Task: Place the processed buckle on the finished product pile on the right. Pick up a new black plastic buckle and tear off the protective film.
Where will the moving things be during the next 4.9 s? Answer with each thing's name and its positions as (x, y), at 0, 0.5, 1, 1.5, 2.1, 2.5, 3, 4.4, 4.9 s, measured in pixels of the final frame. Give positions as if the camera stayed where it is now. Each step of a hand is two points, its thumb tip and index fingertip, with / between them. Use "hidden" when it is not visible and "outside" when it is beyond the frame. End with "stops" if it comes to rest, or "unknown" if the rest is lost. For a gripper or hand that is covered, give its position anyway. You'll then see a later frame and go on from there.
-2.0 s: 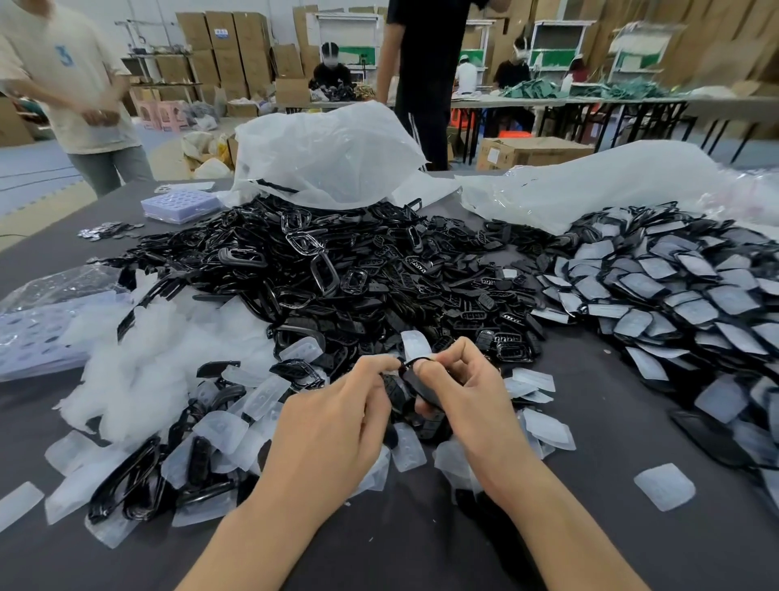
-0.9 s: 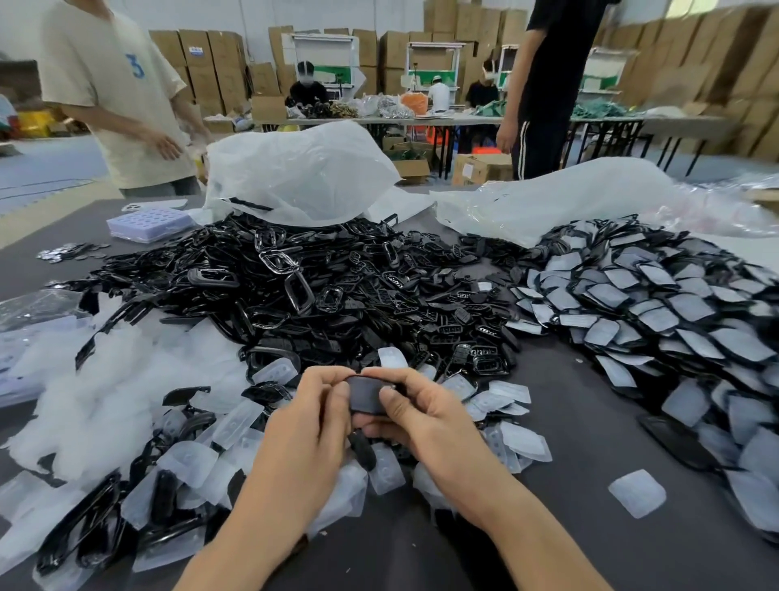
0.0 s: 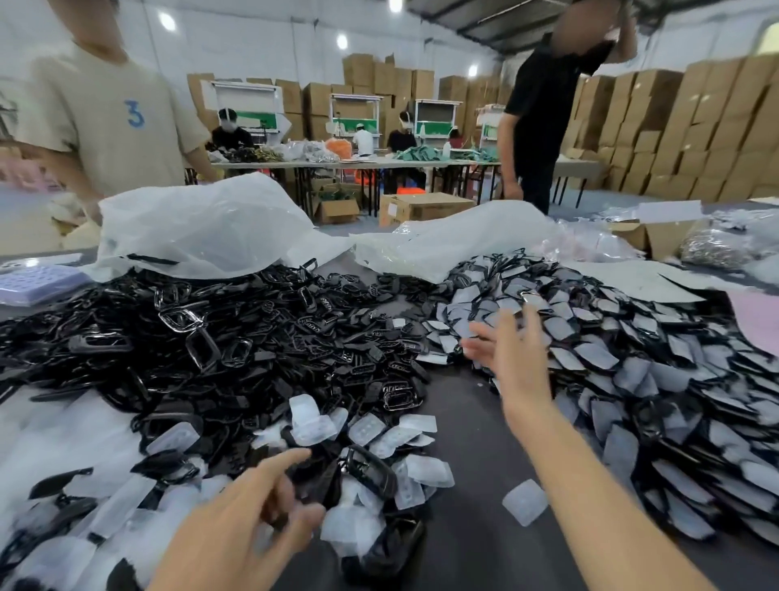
glossy black buckle frame: hidden hidden hidden (381, 438) (352, 455) (321, 465) (265, 470) (278, 426) (291, 420)
black plastic button insert: hidden hidden hidden hidden (289, 458) (301, 478) (232, 440) (227, 431) (248, 434)
left hand: (321, 503)/(315, 462) (272, 491)/(265, 471) (251, 478)/(256, 459) (236, 455)/(247, 416) (268, 447)/(292, 439) (301, 468)/(318, 467) (211, 437)/(230, 440) (237, 443)/(235, 467) (255, 447)/(258, 463)
right hand: (502, 309)/(527, 294) (315, 415)/(312, 398) (314, 427)/(309, 406) (380, 368)/(360, 361) (350, 387)/(336, 376) (322, 393)/(289, 393) (255, 444)/(239, 425) (297, 431)/(290, 418) (306, 425)/(298, 409)

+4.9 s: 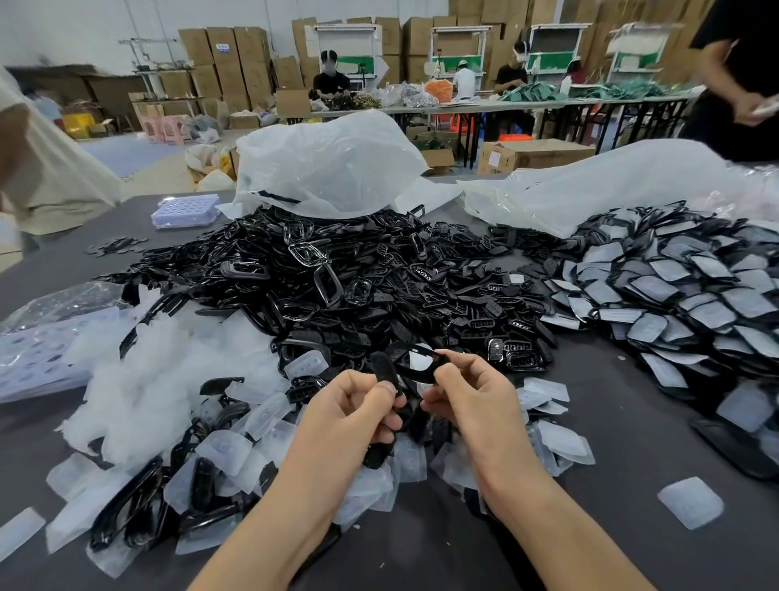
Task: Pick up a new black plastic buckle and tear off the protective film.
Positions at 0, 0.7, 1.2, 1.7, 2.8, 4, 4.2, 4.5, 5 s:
glossy black buckle frame: (420, 363) (401, 372) (389, 381) (411, 380) (434, 362) (425, 371) (418, 376) (393, 379) (407, 376)
black plastic button insert: (385, 370) (393, 375) (389, 382) (406, 381) (431, 362) hidden hidden hidden hidden
translucent plastic film cover: (306, 364) (306, 364) (306, 364) (306, 364) (301, 353) (405, 387) (403, 391) (387, 380) (402, 377)
left hand: (389, 384)/(397, 400) (374, 377)/(378, 380) (371, 383)/(376, 365) (383, 385)/(402, 375) (305, 352)/(302, 354) (388, 378)/(391, 382) (388, 379)/(392, 380) (373, 375)/(365, 363) (374, 372)/(392, 367)
right hand: (435, 370)/(428, 354) (418, 375)/(409, 360) (408, 376)/(397, 359) (395, 383)/(393, 374) (432, 357)/(432, 355) (408, 371)/(410, 365) (395, 376)/(406, 373) (405, 364)/(393, 367) (406, 375)/(400, 362)

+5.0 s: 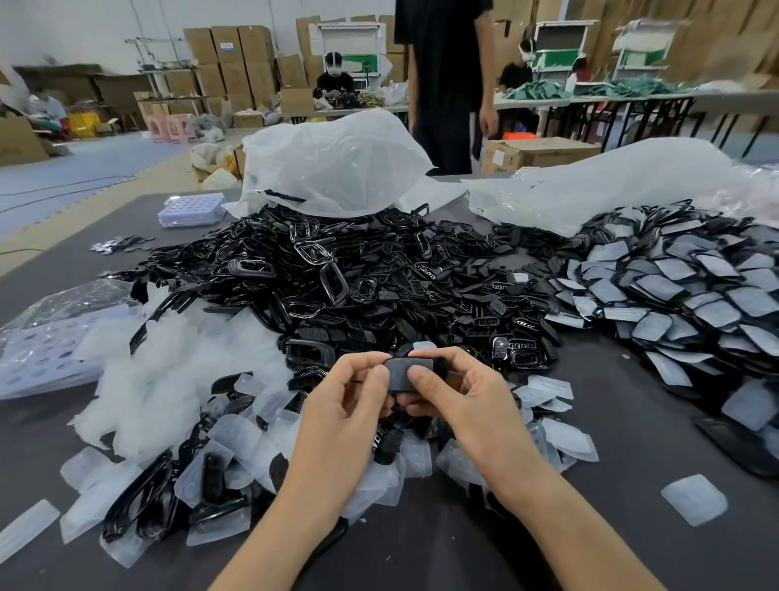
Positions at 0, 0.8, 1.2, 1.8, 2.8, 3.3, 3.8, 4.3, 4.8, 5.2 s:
glossy black buckle frame: (414, 373) (420, 377) (413, 376) (422, 387) (438, 383) (448, 382) (434, 392) (422, 388) hidden hidden
translucent plastic film cover: (409, 374) (414, 379) (410, 376) (419, 389) (441, 388) (450, 386) (435, 394) (423, 388) hidden hidden
left hand: (381, 369)/(399, 364) (388, 382)/(405, 374) (387, 378)/(403, 370) (400, 389)/(423, 367) (421, 419)/(445, 399) (409, 406)/(427, 367) (402, 382)/(408, 373) (390, 387)/(413, 375) (438, 432)/(467, 394) (431, 425)/(410, 409)
right hand: (412, 372)/(407, 359) (407, 378)/(405, 360) (421, 364)/(401, 361) (406, 377)/(403, 371) (426, 370)/(448, 382) (435, 362)/(453, 369) (419, 370)/(431, 377) (433, 382)/(408, 372) (707, 290)/outside (446, 363)/(447, 329)

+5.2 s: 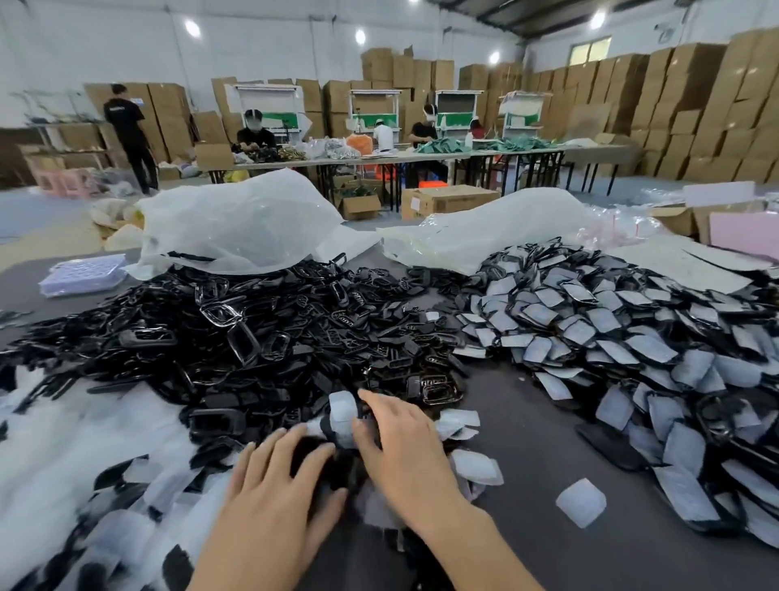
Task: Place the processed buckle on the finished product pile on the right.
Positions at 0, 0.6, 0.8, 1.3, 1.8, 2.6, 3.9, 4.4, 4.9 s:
black buckle with translucent cover: hidden hidden (383, 419) (409, 431) (393, 439) (386, 446) hidden hidden hidden
black plastic button insert: hidden hidden (303, 444) (347, 454) (380, 490) (375, 489) (348, 460) (354, 467) (326, 438)
left hand: (341, 480)/(324, 465) (298, 466)/(299, 466) (295, 464)/(293, 465) (342, 470)/(355, 445) (375, 493)/(392, 484) (364, 499)/(382, 485) (342, 471)/(355, 461) (347, 475)/(360, 469) (321, 457)/(340, 428)
right hand: (356, 412)/(357, 376) (351, 424)/(353, 393) (359, 407)/(361, 386) (426, 353)/(394, 357) (415, 359)/(377, 359) (393, 375)/(373, 380) (493, 364)/(499, 380) (422, 402)/(422, 379) (428, 387)/(416, 376)

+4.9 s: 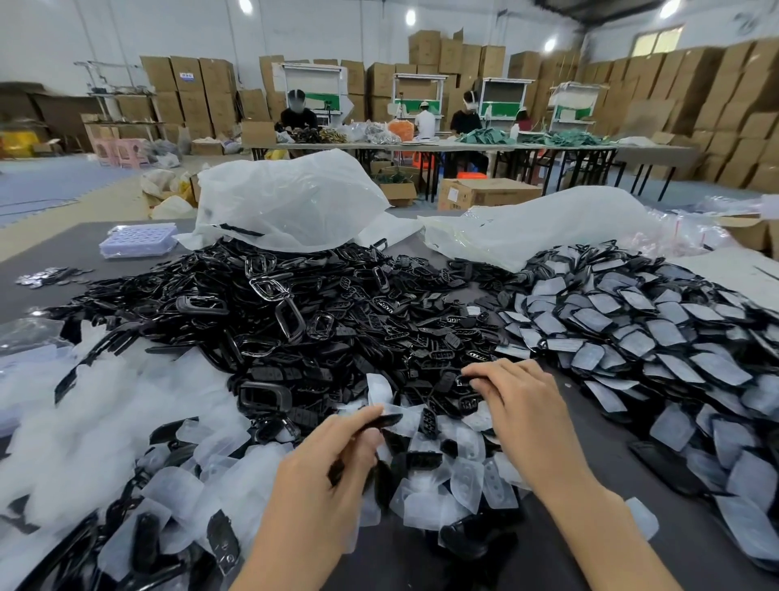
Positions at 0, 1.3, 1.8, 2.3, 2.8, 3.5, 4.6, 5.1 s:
black plastic button insert: (380, 423) (359, 429) (370, 420) (452, 393) (463, 386) (425, 405) hidden hidden
glossy black buckle frame: (472, 388) (355, 429) (374, 417) (452, 392) (463, 385) (426, 403) (378, 414) (362, 426)
left hand: (375, 440)/(393, 414) (353, 427)/(356, 406) (371, 426)/(368, 424) (393, 494)/(385, 466) (420, 507)/(411, 499) (357, 432)/(376, 414) (361, 422)/(361, 426) (358, 420)/(360, 410)
right hand: (475, 383)/(463, 370) (378, 424)/(362, 400) (378, 409)/(355, 409) (451, 370)/(427, 364) (460, 364)/(435, 357) (423, 380)/(392, 376) (372, 423)/(364, 400) (387, 408)/(354, 396)

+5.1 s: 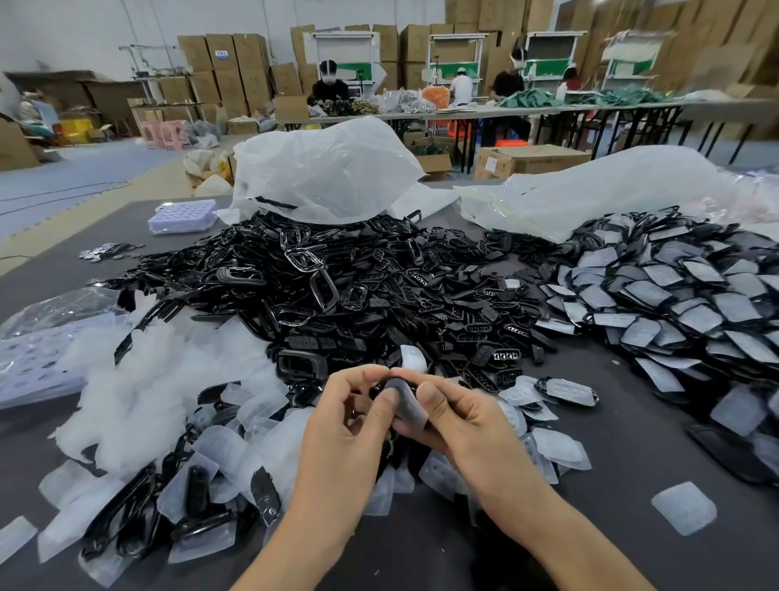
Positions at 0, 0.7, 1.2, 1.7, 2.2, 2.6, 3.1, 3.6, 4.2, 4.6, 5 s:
glossy black buckle frame: (397, 395) (425, 396) (430, 397) (415, 394) (429, 402) (434, 418) (453, 398) (424, 417) (448, 387) hidden hidden
translucent plastic film cover: (405, 403) (422, 397) (427, 398) (413, 395) (423, 405) (433, 420) (452, 401) (424, 419) (445, 387) hidden hidden
left hand: (393, 389)/(395, 379) (401, 403)/(417, 399) (406, 401)/(432, 369) (391, 397)/(419, 380) (405, 402)/(439, 379) (415, 412)/(436, 379) (447, 470)/(483, 428) (408, 402)/(425, 396) (406, 416)/(424, 384) (428, 440)/(457, 420) (416, 458)/(398, 428)
right hand: (422, 378)/(389, 365) (405, 392)/(402, 379) (408, 397)/(406, 381) (430, 381)/(410, 382) (416, 392)/(406, 387) (414, 405)/(431, 410) (442, 383)/(476, 397) (407, 393)/(418, 407) (460, 383)/(445, 368) (692, 306)/(739, 296) (420, 377)/(426, 343)

